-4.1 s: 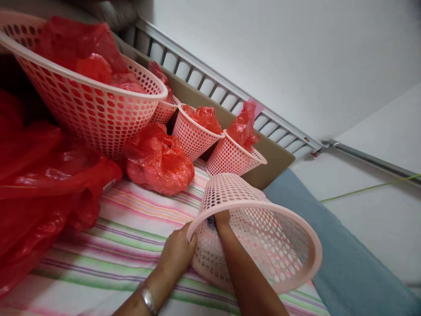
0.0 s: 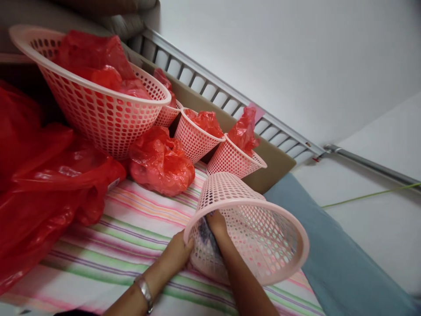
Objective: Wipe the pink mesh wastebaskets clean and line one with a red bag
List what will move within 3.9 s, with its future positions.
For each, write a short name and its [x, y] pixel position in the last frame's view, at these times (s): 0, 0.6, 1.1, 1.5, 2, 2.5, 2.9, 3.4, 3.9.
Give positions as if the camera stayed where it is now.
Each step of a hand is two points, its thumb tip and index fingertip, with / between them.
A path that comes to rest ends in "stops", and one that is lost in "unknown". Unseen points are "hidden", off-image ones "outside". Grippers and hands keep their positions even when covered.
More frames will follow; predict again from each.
blue-gray cleaning cloth: [205, 233] [205, 234] [207, 218] [198, 247] [208, 227] [206, 220] [195, 256] [206, 220] hidden
left hand: [198, 235]/[200, 241] [199, 237]/[200, 241] [196, 233]/[198, 232] [195, 231]/[196, 237] [202, 242]/[202, 241] [194, 231]/[195, 240] [196, 231]/[196, 242] [198, 239]/[200, 241] [194, 235]/[197, 238]
right hand: [208, 217]/[209, 209] [210, 216]/[209, 211] [210, 201]/[209, 199] [201, 237]/[199, 228] [209, 207]/[208, 206] [209, 202]/[209, 200] [199, 246]/[198, 235] [209, 202]/[207, 200] unknown

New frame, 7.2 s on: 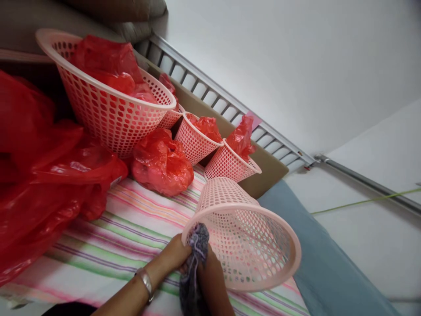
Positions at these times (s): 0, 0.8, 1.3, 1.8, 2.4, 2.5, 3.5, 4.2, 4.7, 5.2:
blue-gray cleaning cloth: [195, 260] [204, 222] [193, 245] [201, 233] [207, 220] [205, 217] [205, 227] [198, 236] [196, 242] [202, 218]
left hand: [195, 248]/[198, 245] [195, 238]/[197, 229] [191, 238]/[193, 240] [191, 242]/[194, 242] [194, 235]/[197, 228] [193, 234]/[197, 227] [195, 247]/[199, 240] [194, 231]/[194, 235] [193, 231]/[195, 235] [192, 229]/[196, 225]
right hand: [197, 247]/[197, 238] [209, 207]/[209, 205] [196, 234]/[196, 225] [204, 211]/[205, 210] [212, 206]/[211, 205] [211, 206]/[211, 206] [209, 211]/[207, 210] [203, 224]/[205, 219] [201, 227]/[202, 224] [207, 204]/[208, 204]

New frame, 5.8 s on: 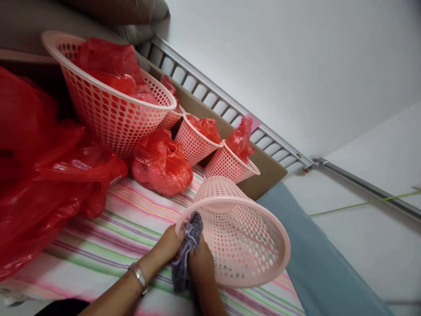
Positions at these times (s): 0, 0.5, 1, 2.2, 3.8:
blue-gray cleaning cloth: [187, 248] [201, 221] [196, 225] hidden [200, 226]
right hand: [193, 239]/[194, 231] [201, 204]/[204, 204] [203, 213]/[204, 208] unknown

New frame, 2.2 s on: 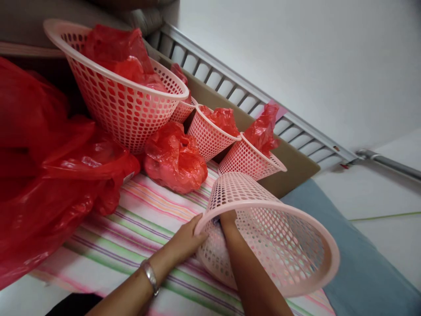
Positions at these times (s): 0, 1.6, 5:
blue-gray cleaning cloth: hidden [216, 227] [215, 257]
left hand: [207, 237]/[212, 221] [206, 243]/[212, 226] [213, 258]/[221, 230]

